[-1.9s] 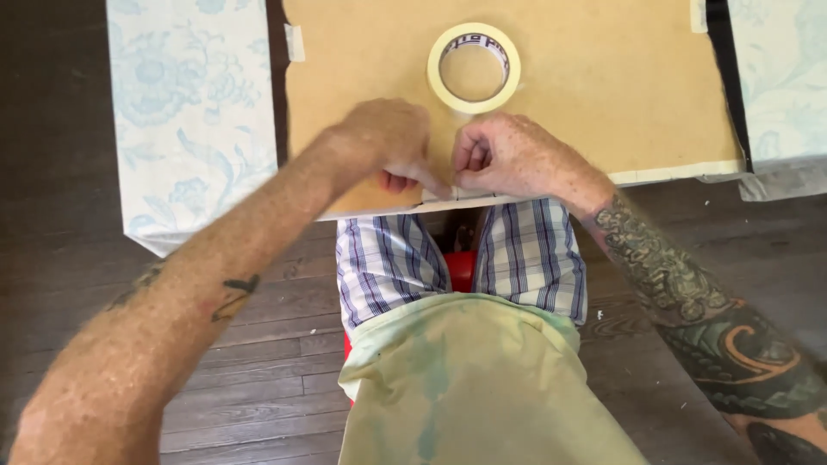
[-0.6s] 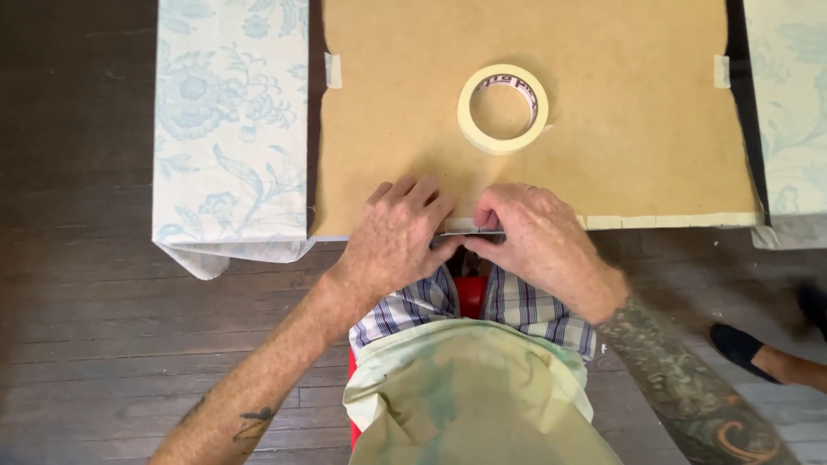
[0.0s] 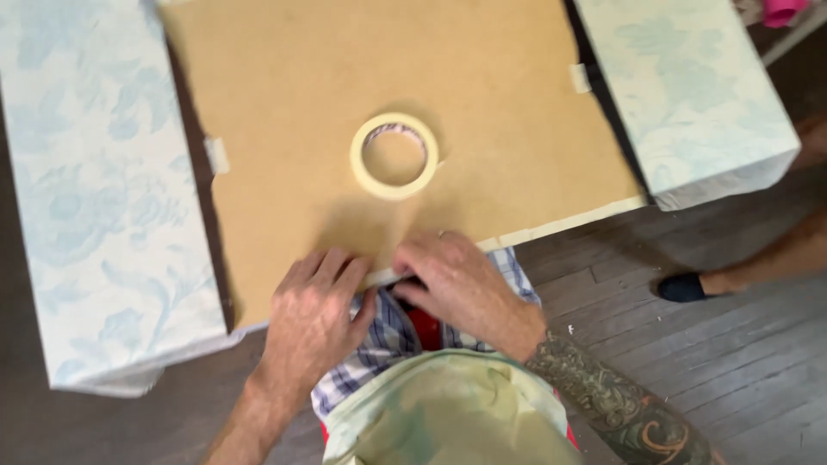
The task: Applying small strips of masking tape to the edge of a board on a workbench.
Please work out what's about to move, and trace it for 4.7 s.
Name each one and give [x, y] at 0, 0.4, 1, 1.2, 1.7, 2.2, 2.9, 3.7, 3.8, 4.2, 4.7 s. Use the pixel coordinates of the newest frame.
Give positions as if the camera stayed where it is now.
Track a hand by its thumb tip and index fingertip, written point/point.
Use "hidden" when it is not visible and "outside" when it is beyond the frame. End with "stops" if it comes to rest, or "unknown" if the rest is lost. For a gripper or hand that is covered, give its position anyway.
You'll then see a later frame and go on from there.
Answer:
masking tape roll: [394, 155] [394, 155] [381, 167] [378, 170] [388, 176] [387, 176] [382, 162] [401, 140] [399, 143] [405, 146] [405, 146]
small masking tape strip: hidden hidden hidden hidden [452, 203] [457, 188] [431, 173] [439, 284] [429, 301] [372, 353] [372, 353]
left hand: [371, 289]/[366, 273] [377, 242]/[372, 209] [390, 213]/[404, 181] [397, 216]/[403, 188] [421, 207]/[434, 196] [435, 194]/[433, 192] [424, 177]/[426, 178] [441, 178]/[444, 127] [432, 191]/[425, 137] [370, 350]/[382, 353] [357, 356]/[358, 359]
right hand: [399, 294]/[399, 275] [450, 238]/[453, 200] [430, 191]/[435, 146] [417, 187]/[419, 162] [473, 209]/[469, 185] [441, 197]/[454, 154] [431, 177]/[432, 174] [434, 292]/[435, 263] [427, 309]/[431, 293] [381, 364]/[374, 359] [390, 352]/[383, 345]

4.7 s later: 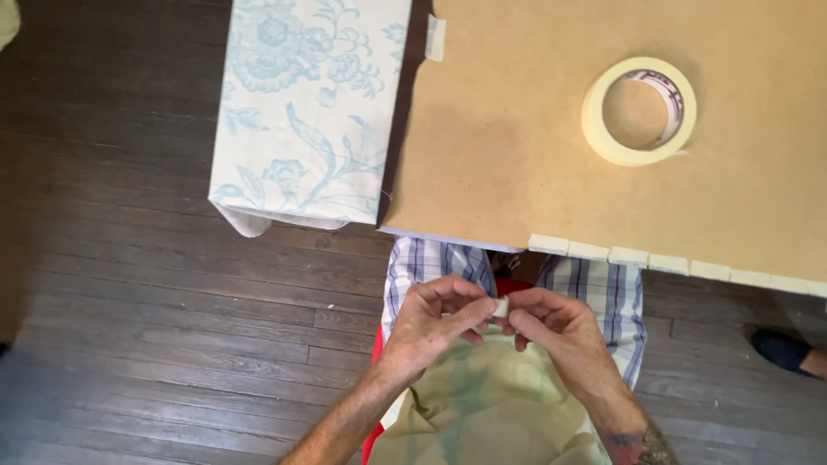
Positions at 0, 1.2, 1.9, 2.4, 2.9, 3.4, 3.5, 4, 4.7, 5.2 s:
small masking tape strip: [500, 307] [490, 324] [506, 298] [508, 289] [506, 275] [503, 264] [508, 260] stops
left hand: [494, 305]/[489, 308] [391, 228]/[379, 215] [371, 221]/[367, 213] [493, 293]/[494, 281] [502, 280]/[500, 273] [497, 269]/[495, 263] [493, 267]/[494, 259] stops
right hand: [514, 315]/[506, 304] [502, 338]/[509, 331] [512, 311]/[526, 309] [511, 299]/[531, 293] [517, 283]/[524, 270] [517, 271]/[513, 276] [520, 268]/[516, 272] [521, 263]/[516, 267] stops

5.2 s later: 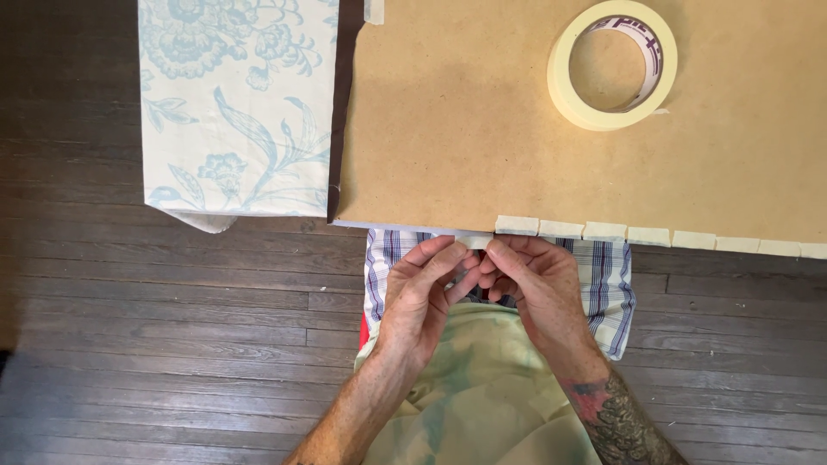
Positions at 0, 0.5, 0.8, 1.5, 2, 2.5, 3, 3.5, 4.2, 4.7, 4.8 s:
left hand: [455, 252]/[458, 241] [454, 251]/[457, 241] [449, 249]/[453, 240] [456, 256]/[461, 247] [461, 236]/[465, 237] [462, 230]/[465, 234] [460, 236]/[464, 237] [459, 236]/[464, 239] [466, 232]/[462, 232] stops
right hand: [491, 245]/[485, 246] [495, 245]/[489, 242] [498, 246]/[490, 243] [488, 225]/[490, 233] [488, 229]/[488, 223] [486, 231]/[484, 236] [490, 233]/[483, 238] [485, 233]/[481, 240] [491, 242]/[492, 221] [491, 232]/[494, 232] [491, 232]/[496, 232]

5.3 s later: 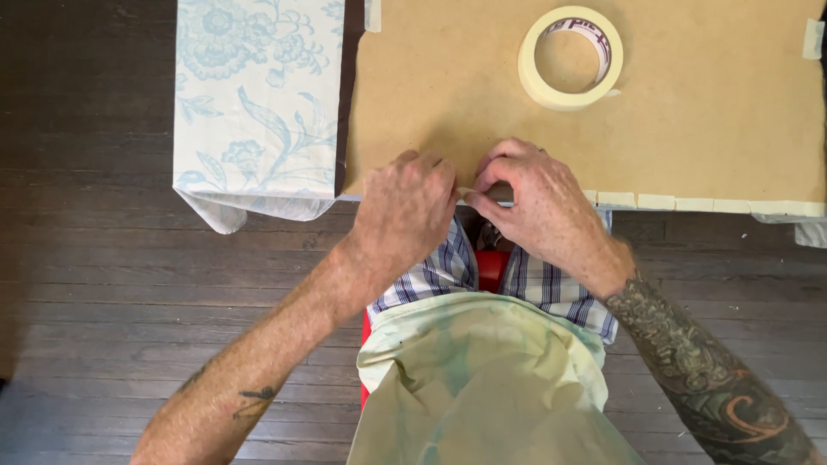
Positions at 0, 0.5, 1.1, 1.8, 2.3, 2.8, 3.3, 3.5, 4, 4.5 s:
left hand: [448, 192]/[437, 194] [452, 189]/[428, 184] [452, 209]/[423, 198] [446, 182]/[436, 178] [465, 218]/[460, 198] [478, 208]/[468, 188] [474, 212]/[466, 189] [481, 223]/[476, 172] [567, 115]/[591, 90] [608, 107]/[624, 103]
right hand: [473, 199]/[480, 197] [467, 206]/[480, 196] [467, 207]/[478, 185] [483, 180]/[480, 178] [468, 189]/[474, 195] [497, 184]/[494, 188] [501, 187]/[493, 175] [610, 118]/[632, 81] [602, 107]/[617, 78] [667, 119]/[687, 95]

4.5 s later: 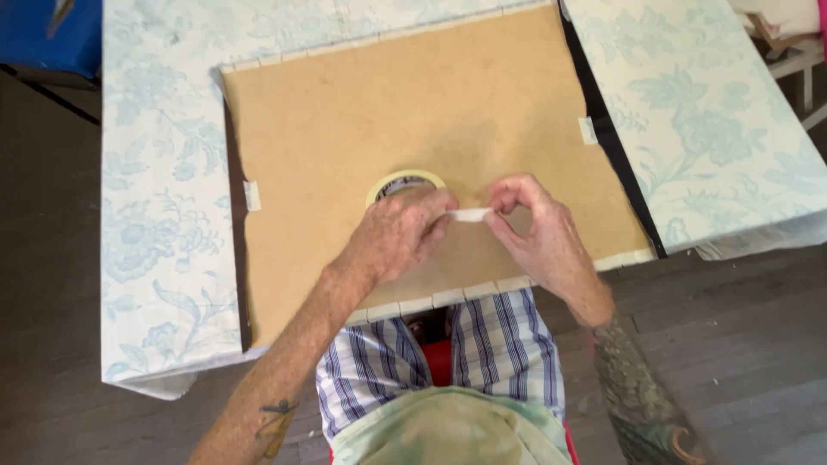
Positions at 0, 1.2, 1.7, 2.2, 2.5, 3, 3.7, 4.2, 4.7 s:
small masking tape strip: [469, 214] [431, 281] [393, 345] [362, 420] [358, 409] [344, 373] [343, 351] [341, 345] [344, 340]
left hand: [440, 220]/[448, 216] [451, 207]/[458, 166] [355, 353]/[362, 352] [356, 402]/[361, 401] [357, 410]/[368, 407] [331, 378]/[340, 377] [322, 357]/[334, 356] [323, 354]/[332, 349] [320, 349]/[334, 344]
right hand: [485, 219]/[491, 199] [430, 296]/[432, 284] [398, 348]/[392, 318] [370, 416]/[366, 419] [358, 408]/[346, 412] [359, 379]/[346, 381] [355, 352]/[358, 356] [355, 348]/[356, 354] [360, 341]/[358, 345]

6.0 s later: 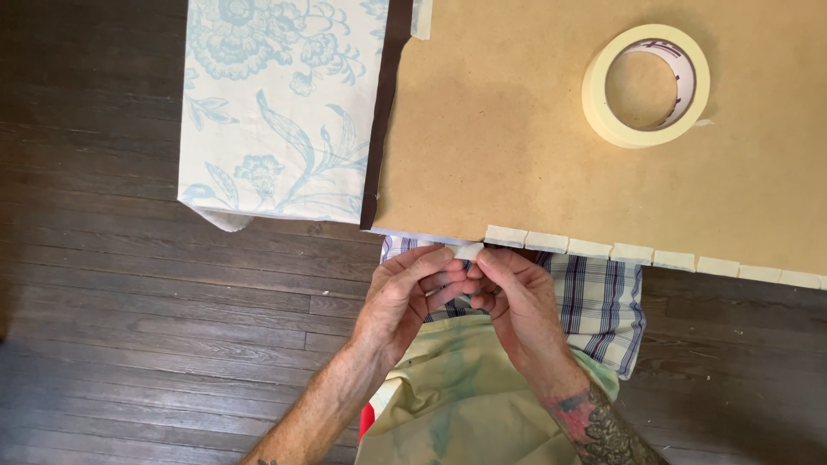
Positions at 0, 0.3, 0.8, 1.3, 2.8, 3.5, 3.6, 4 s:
left hand: [444, 257]/[455, 251] [444, 255]/[455, 251] [443, 254]/[454, 250] [446, 251]/[453, 249] [457, 242]/[458, 236] [450, 239]/[457, 244] [451, 243]/[458, 246] [455, 248]/[456, 247]
right hand: [483, 257]/[473, 259] [482, 255]/[473, 258] [484, 253]/[473, 257] [483, 253]/[472, 255] [476, 237]/[472, 234] [480, 241]/[475, 246] stops

